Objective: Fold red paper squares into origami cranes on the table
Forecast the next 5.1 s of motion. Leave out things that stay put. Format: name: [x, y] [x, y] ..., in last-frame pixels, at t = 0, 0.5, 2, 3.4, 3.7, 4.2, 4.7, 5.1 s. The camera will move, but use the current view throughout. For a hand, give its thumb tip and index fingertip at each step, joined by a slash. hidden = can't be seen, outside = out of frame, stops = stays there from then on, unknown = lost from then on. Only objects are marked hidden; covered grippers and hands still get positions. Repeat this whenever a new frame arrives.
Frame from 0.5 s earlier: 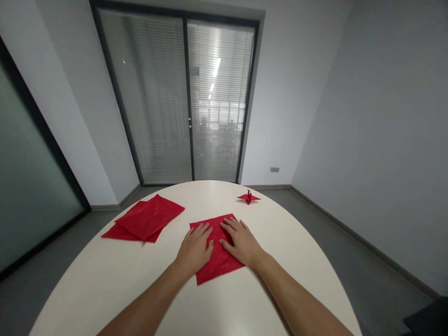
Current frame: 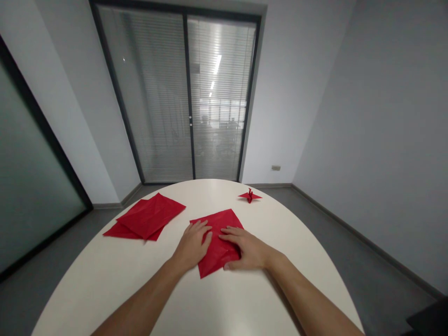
red paper square: [218, 242] [225, 237] [224, 228] [224, 233] stops
left hand: [210, 234]/[213, 228] [219, 270]/[226, 245] [209, 229]/[207, 211] [221, 244]/[222, 229] [218, 242]/[218, 228] [217, 244]/[215, 226] [218, 246]/[222, 234] [215, 241]/[219, 236]
right hand: [225, 272]/[219, 235] [229, 247]/[225, 233] [238, 228]/[241, 209] [226, 242]/[229, 223] [221, 245]/[221, 228] [221, 245]/[222, 226] [224, 247]/[223, 226] [227, 244]/[229, 222]

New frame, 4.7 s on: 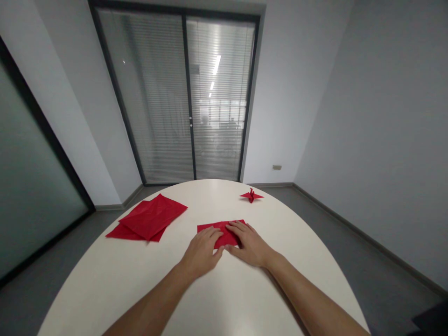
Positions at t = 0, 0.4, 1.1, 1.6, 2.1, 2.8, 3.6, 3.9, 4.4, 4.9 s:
red paper square: [225, 234] [223, 232] [223, 233] [226, 234] [225, 234] [229, 243] [226, 228] [226, 228] [223, 231] [224, 235]
left hand: [221, 246]/[225, 234] [218, 241]/[222, 236] [221, 244]/[221, 233] [223, 247]/[224, 234] [213, 237]/[223, 232] [212, 235]/[221, 237] [215, 234]/[222, 237] [217, 239]/[226, 240] [224, 245]/[227, 248] [221, 245]/[223, 230]
right hand: [226, 247]/[225, 226] [229, 243]/[231, 222] [233, 242]/[231, 225] [236, 248]/[231, 228] [234, 241]/[230, 227] [236, 227]/[234, 220] [233, 235]/[229, 233] [233, 236]/[228, 235] [229, 248]/[222, 232] [231, 242]/[226, 228]

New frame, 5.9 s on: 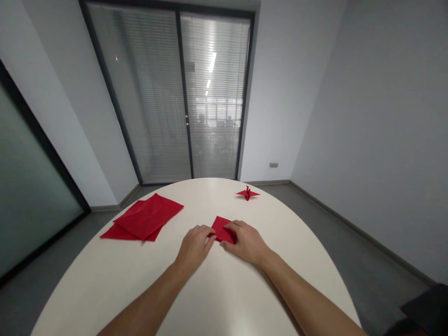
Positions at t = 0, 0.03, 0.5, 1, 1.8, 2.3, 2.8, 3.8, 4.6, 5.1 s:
red paper square: [221, 229] [221, 229] [220, 231] [221, 235] [230, 247] [234, 254] [232, 251] [220, 225] [219, 239] [220, 240]
left hand: [213, 236]/[215, 234] [213, 236]/[215, 234] [211, 232]/[215, 233] [209, 228]/[210, 219] [201, 227]/[209, 226] [202, 226]/[209, 227] [207, 228]/[210, 225] [198, 223]/[202, 221] [213, 239]/[213, 225] [213, 240]/[214, 225]
right hand: [223, 242]/[223, 229] [223, 241]/[224, 229] [223, 242]/[220, 231] [228, 225]/[221, 226] [232, 229]/[227, 227] [226, 234]/[225, 228] [226, 232]/[226, 228] [232, 226]/[223, 223] [224, 248]/[216, 236] [227, 258]/[219, 236]

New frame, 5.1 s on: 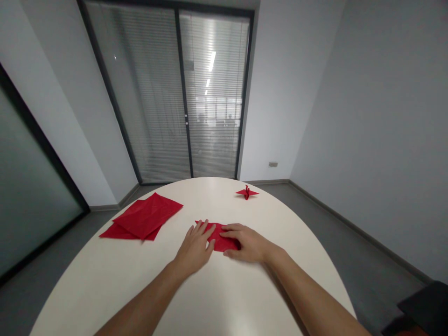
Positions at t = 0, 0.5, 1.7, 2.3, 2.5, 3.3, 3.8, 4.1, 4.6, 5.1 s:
red paper square: [219, 239] [221, 237] [219, 230] [220, 229] [216, 230] [218, 234] [217, 231] [216, 231] [224, 231] [221, 231]
left hand: [213, 240]/[214, 225] [212, 239]/[217, 229] [216, 241]/[218, 242] [213, 239]/[220, 227] [213, 238]/[219, 228] [213, 238]/[218, 228] [212, 237]/[207, 222] [208, 233]/[207, 223] [220, 248]/[227, 234] [212, 237]/[213, 223]
right hand: [227, 257]/[219, 235] [230, 245]/[223, 230] [228, 232]/[227, 232] [233, 229]/[225, 217] [222, 239]/[215, 227] [219, 245]/[216, 227] [217, 255]/[212, 231] [217, 255]/[213, 231] [226, 241]/[217, 226] [226, 242]/[216, 230]

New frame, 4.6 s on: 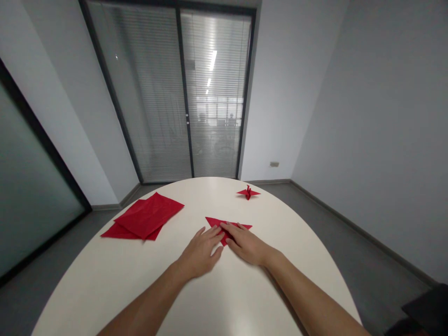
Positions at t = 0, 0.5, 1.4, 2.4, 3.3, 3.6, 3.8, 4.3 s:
left hand: [220, 248]/[228, 234] [213, 237]/[214, 223] [211, 235]/[213, 222] [217, 241]/[222, 232] [221, 241]/[222, 236] [222, 244]/[222, 234] [223, 250]/[224, 231] [216, 242]/[222, 232]
right hand: [227, 240]/[218, 226] [227, 242]/[217, 230] [219, 253]/[213, 232] [229, 236]/[225, 226] [234, 243]/[222, 234] [234, 247]/[221, 237] [234, 243]/[222, 231] [235, 236]/[225, 232]

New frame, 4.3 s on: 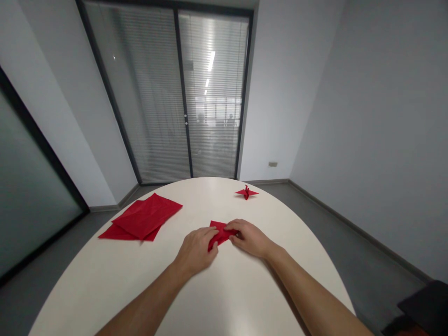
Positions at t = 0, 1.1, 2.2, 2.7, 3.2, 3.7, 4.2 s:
left hand: [214, 243]/[221, 233] [203, 229]/[209, 217] [214, 236]/[219, 226] [218, 249]/[222, 233] [215, 242]/[220, 230] [218, 249]/[223, 234] [215, 246]/[224, 230]
right hand: [233, 237]/[224, 232] [228, 228]/[226, 213] [218, 251]/[215, 227] [224, 240]/[219, 224] [222, 241]/[222, 224] [226, 238]/[226, 222] [216, 243]/[220, 225]

